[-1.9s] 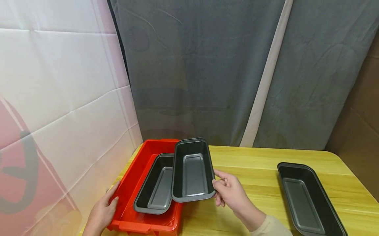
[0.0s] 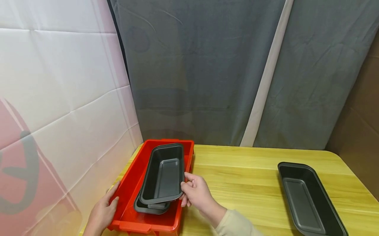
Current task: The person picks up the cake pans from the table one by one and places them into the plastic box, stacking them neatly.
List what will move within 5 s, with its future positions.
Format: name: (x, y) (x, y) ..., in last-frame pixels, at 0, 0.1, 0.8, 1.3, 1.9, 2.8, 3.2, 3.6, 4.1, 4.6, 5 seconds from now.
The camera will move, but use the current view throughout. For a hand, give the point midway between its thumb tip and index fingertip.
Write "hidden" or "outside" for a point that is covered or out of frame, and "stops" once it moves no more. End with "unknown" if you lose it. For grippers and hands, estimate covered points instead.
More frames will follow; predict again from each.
dark gray rectangular cake pan: (164, 174) (162, 175) (160, 178) (161, 179) (160, 181) stops
right hand: (173, 176) (171, 177) (167, 179) (167, 181) (164, 186) (164, 190) (166, 193) (172, 193) (190, 190) (211, 192) (227, 196)

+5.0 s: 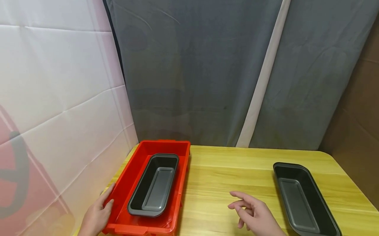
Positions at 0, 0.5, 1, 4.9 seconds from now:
right hand: (223, 197) (241, 201) (260, 203) unknown

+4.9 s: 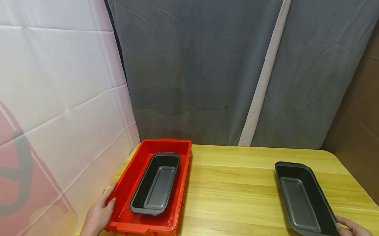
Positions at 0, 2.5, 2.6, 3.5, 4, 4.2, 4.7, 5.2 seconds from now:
dark gray rectangular cake pan: hidden (289, 190) (287, 189) (270, 184) (257, 182) (252, 181) (238, 180) (225, 177)

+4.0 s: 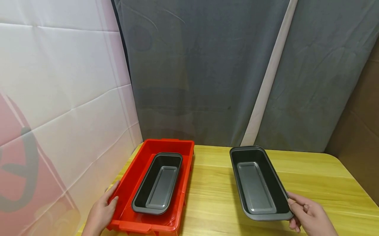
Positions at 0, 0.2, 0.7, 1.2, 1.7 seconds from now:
dark gray rectangular cake pan: (259, 184) (254, 183) (240, 181) (228, 178) hidden
right hand: (276, 194) (271, 193) (256, 189) (243, 184) unknown

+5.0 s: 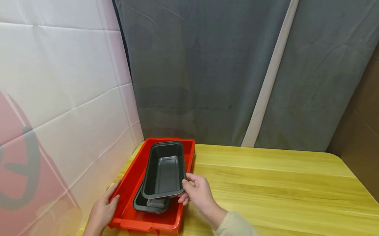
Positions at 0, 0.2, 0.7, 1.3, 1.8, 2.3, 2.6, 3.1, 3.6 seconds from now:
dark gray rectangular cake pan: (165, 170) (163, 172) (161, 174) (160, 175) (160, 177) (160, 179) stops
right hand: (173, 177) (170, 178) (167, 179) (164, 180) (165, 182) (164, 190) (163, 192) (164, 196) unknown

